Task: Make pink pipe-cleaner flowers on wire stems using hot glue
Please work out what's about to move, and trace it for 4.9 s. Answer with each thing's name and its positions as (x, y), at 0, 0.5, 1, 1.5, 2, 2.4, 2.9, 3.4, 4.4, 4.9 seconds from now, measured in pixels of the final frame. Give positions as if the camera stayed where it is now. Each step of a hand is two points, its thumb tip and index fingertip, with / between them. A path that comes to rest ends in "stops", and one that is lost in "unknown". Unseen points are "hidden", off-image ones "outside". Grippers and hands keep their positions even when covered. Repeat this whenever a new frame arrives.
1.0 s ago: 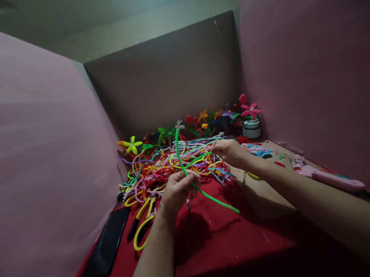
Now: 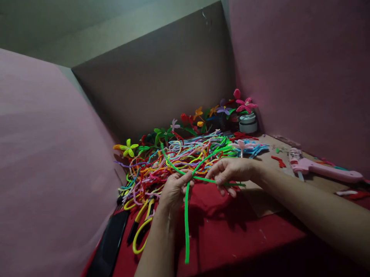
bunch of green pipe cleaners: (191, 176) (195, 175) (202, 177) (203, 180) (205, 175) (208, 174) (209, 172) (218, 167) (212, 174) (205, 161)
left hand: (194, 173)/(192, 174) (198, 169)/(195, 172) (207, 175)/(205, 177) (204, 178)/(206, 180) (209, 181)/(210, 188) (207, 180)/(211, 177) (213, 175)/(211, 175) (222, 189)/(216, 177) (202, 156)/(200, 165) (164, 170)/(171, 167)
right hand: (218, 183)/(206, 184) (203, 173)/(199, 172) (204, 167)/(200, 167) (202, 175)/(195, 174) (199, 175)/(194, 177) (208, 158)/(206, 173) (215, 146)/(216, 154) (216, 141)/(215, 148) (209, 175)/(211, 185) (234, 126)/(226, 136)

